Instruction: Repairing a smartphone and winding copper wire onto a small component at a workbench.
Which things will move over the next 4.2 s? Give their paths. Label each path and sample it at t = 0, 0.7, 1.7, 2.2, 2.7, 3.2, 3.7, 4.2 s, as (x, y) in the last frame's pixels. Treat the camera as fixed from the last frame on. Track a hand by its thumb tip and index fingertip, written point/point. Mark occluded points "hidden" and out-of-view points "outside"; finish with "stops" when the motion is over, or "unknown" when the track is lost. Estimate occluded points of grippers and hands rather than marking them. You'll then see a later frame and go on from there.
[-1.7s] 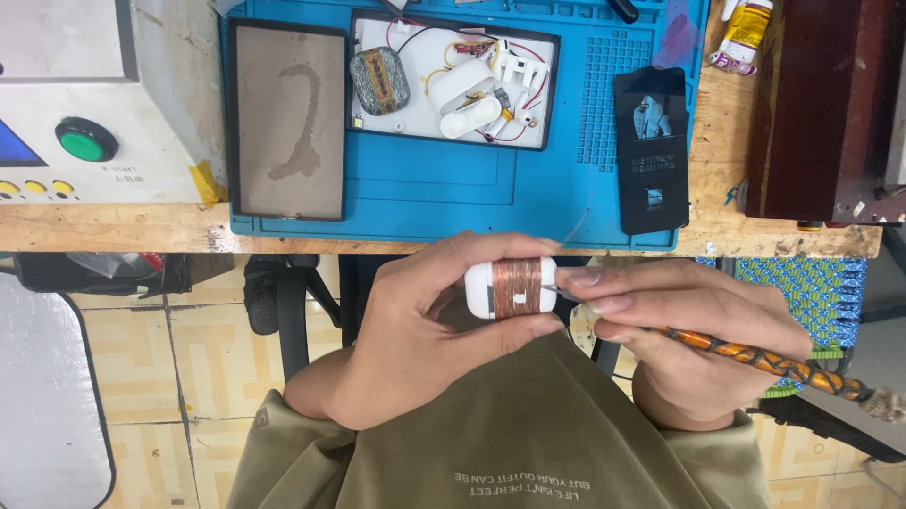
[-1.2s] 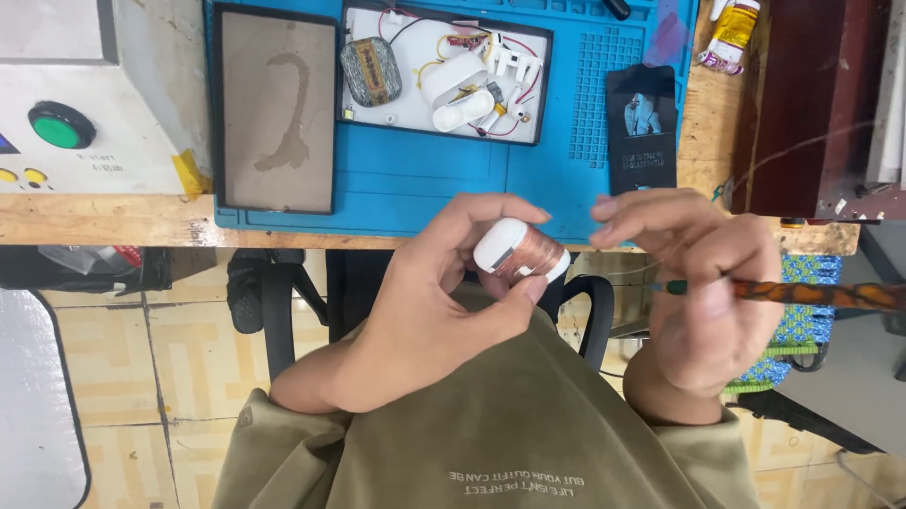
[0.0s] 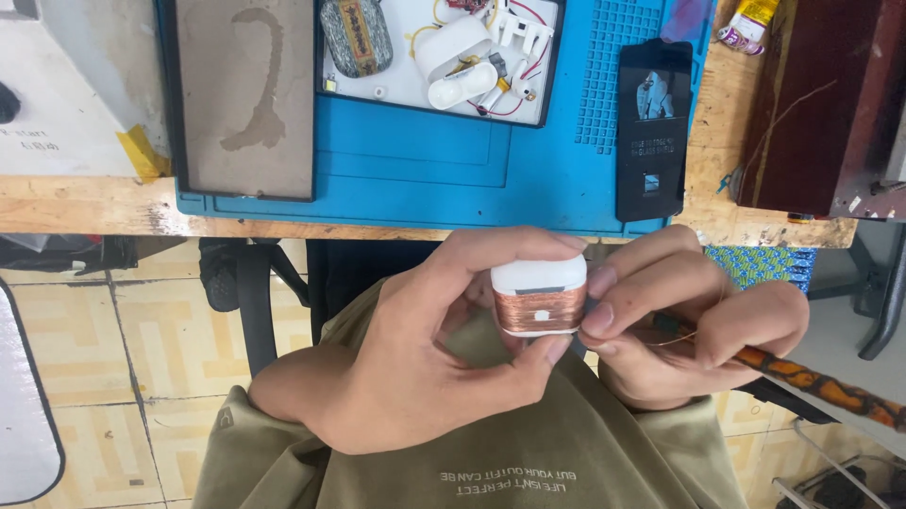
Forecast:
white earbud case wrapped in copper wire: (539, 296) (552, 304) stops
orange and black patterned craft knife: (772, 366) (767, 386) (754, 392) (744, 413) (730, 413) (724, 424) (715, 423) (712, 430)
left hand: (568, 343)/(562, 252) (567, 348)/(577, 261) (568, 347)/(576, 267) (577, 348)/(586, 269) (572, 342)/(580, 257) (577, 349)/(577, 269) stops
right hand: (591, 346)/(700, 344) (602, 351)/(706, 363) (588, 348)/(691, 365) (591, 348)/(687, 379) (588, 342)/(675, 377) (598, 344)/(667, 384) (595, 341)/(663, 380) (597, 346)/(663, 388)

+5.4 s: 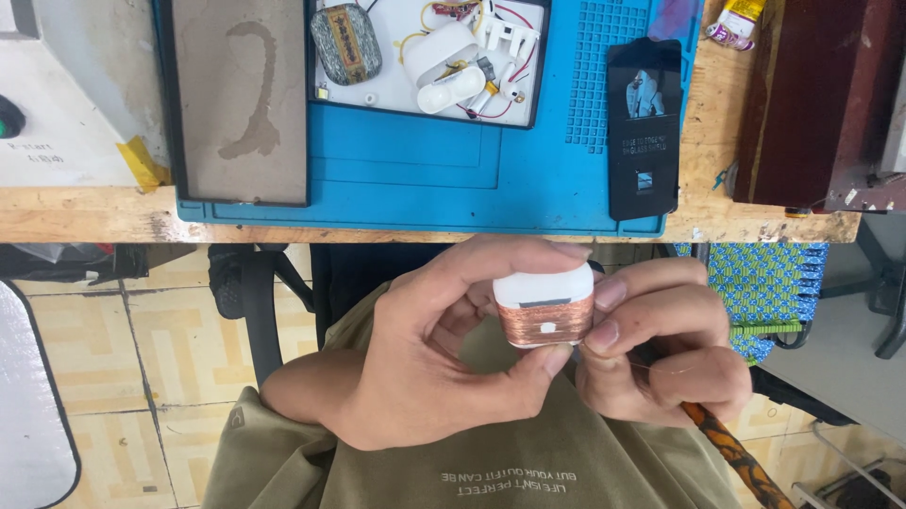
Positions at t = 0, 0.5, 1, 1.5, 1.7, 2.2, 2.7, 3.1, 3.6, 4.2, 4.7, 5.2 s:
white earbud case wrapped in copper wire: (544, 305) (541, 301) (530, 283) (552, 325) (559, 332) (548, 332) (545, 321) (546, 316) (543, 314) (547, 320) (556, 332) (550, 330)
orange and black patterned craft knife: (705, 421) (709, 415) (846, 386) (775, 428) (785, 423) (760, 422) (754, 403) (751, 391) (745, 390) (679, 448) (659, 442) (652, 440)
left hand: (566, 354)/(560, 264) (566, 355)/(559, 258) (548, 329)/(540, 229) (582, 377)/(562, 294) (587, 386)/(574, 295) (580, 379)/(567, 288) (582, 371)/(568, 272) (584, 366)/(568, 264) (572, 357)/(544, 289) (569, 364)/(546, 293) (578, 383)/(556, 301) (578, 380)/(553, 303)
right hand: (594, 340)/(654, 384) (595, 335)/(655, 381) (905, 426)/(782, 319) (690, 397)/(681, 387) (718, 423)/(692, 372) (679, 413)/(667, 365) (665, 390)/(659, 348) (655, 377)/(658, 348) (664, 383)/(656, 345) (602, 375)/(624, 374) (597, 385)/(623, 376) (583, 377)/(616, 371)

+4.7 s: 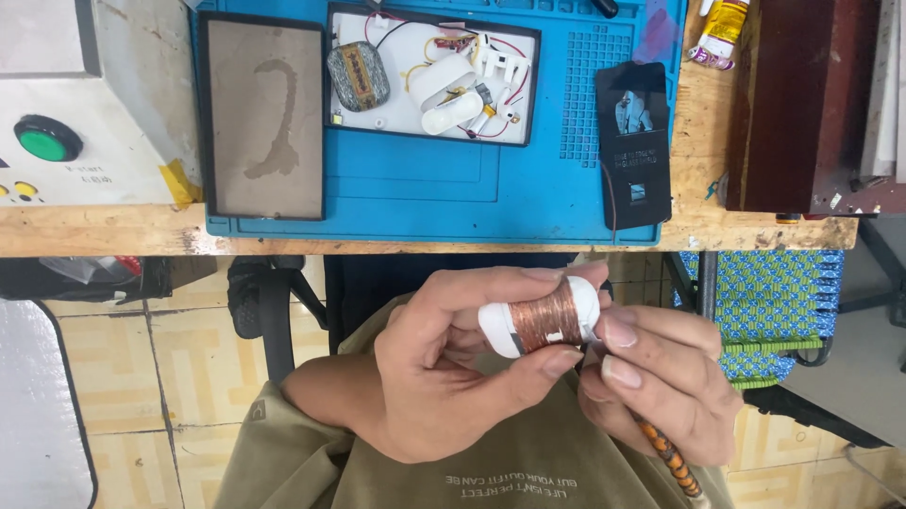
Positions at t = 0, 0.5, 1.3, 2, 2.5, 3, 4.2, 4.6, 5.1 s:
white earbud case wrapped in copper wire: (539, 317) (535, 315) (545, 306) (545, 303) (540, 302) (538, 304) (535, 306) (535, 302) (532, 298)
orange and black patterned craft knife: (648, 430) (642, 429) (637, 431) (634, 424) (630, 417) (630, 417) (635, 417) (633, 419) (634, 408)
left hand: (562, 364)/(538, 287) (562, 360)/(536, 289) (575, 347)/(550, 278) (573, 346)/(547, 276) (567, 344)/(543, 277) (565, 346)/(540, 276) (566, 349)/(539, 279) (565, 345)/(538, 274) (560, 338)/(532, 270)
right hand: (590, 379)/(612, 367) (578, 373)/(606, 363) (568, 357)/(595, 358) (572, 357)/(600, 354) (577, 357)/(603, 350) (575, 364)/(607, 351) (572, 360)/(604, 353) (571, 355)/(602, 351) (574, 356)/(605, 336)

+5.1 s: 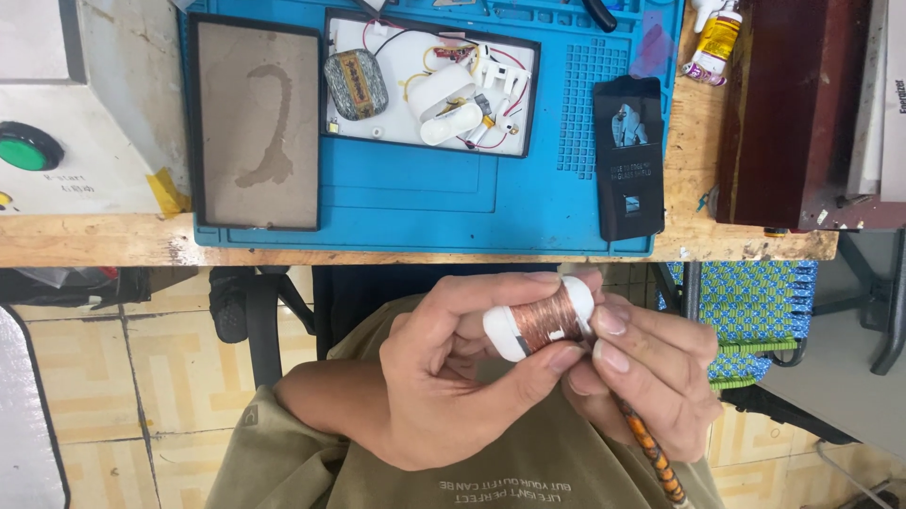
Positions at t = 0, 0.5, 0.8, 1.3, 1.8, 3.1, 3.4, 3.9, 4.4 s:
white earbud case wrapped in copper wire: (538, 318) (541, 322) (540, 315) (543, 311) (543, 317) (528, 289) (528, 285) (515, 266) (463, 251)
orange and black patterned craft knife: (636, 424) (650, 425) (647, 423) (650, 418) (644, 423) (641, 408) (642, 407) (669, 371) (672, 351)
left hand: (566, 359)/(538, 290) (568, 366)/(547, 293) (567, 359)/(546, 290) (567, 352)/(549, 287) (568, 350)/(550, 290) (558, 316)/(540, 273) (540, 287)/(539, 269) (531, 281)/(529, 236) (473, 246)/(477, 235)
right hand: (574, 370)/(607, 352) (586, 374)/(615, 362) (579, 365)/(608, 355) (580, 360)/(606, 346) (575, 374)/(597, 353) (565, 361)/(586, 335) (568, 348)/(586, 330) (605, 337)/(603, 299) (618, 299)/(599, 268)

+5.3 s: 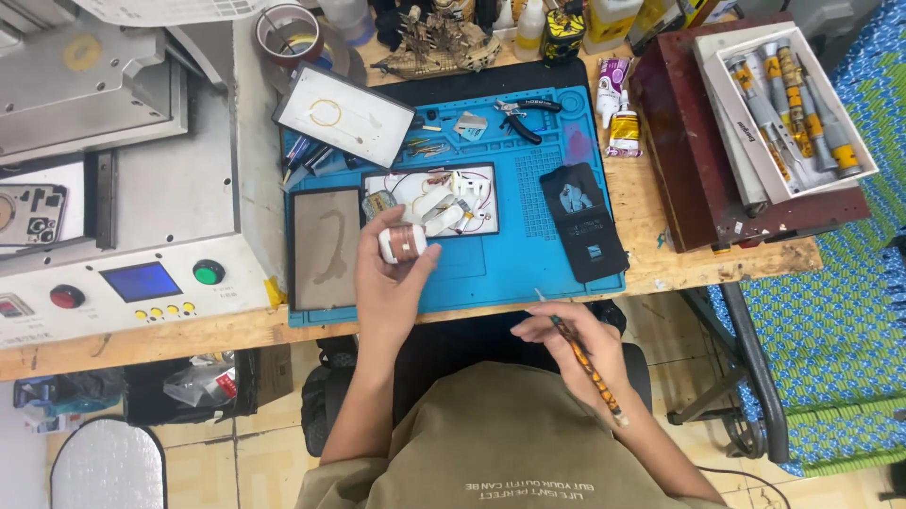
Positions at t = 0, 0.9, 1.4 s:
white earbud case wrapped in copper wire: (402, 242) (409, 228) (421, 229)
orange and black patterned craft knife: (582, 359) (573, 411) (835, 144)
right hand: (546, 329)/(528, 310) (580, 416)/(530, 423) (794, 167)/(862, 125)

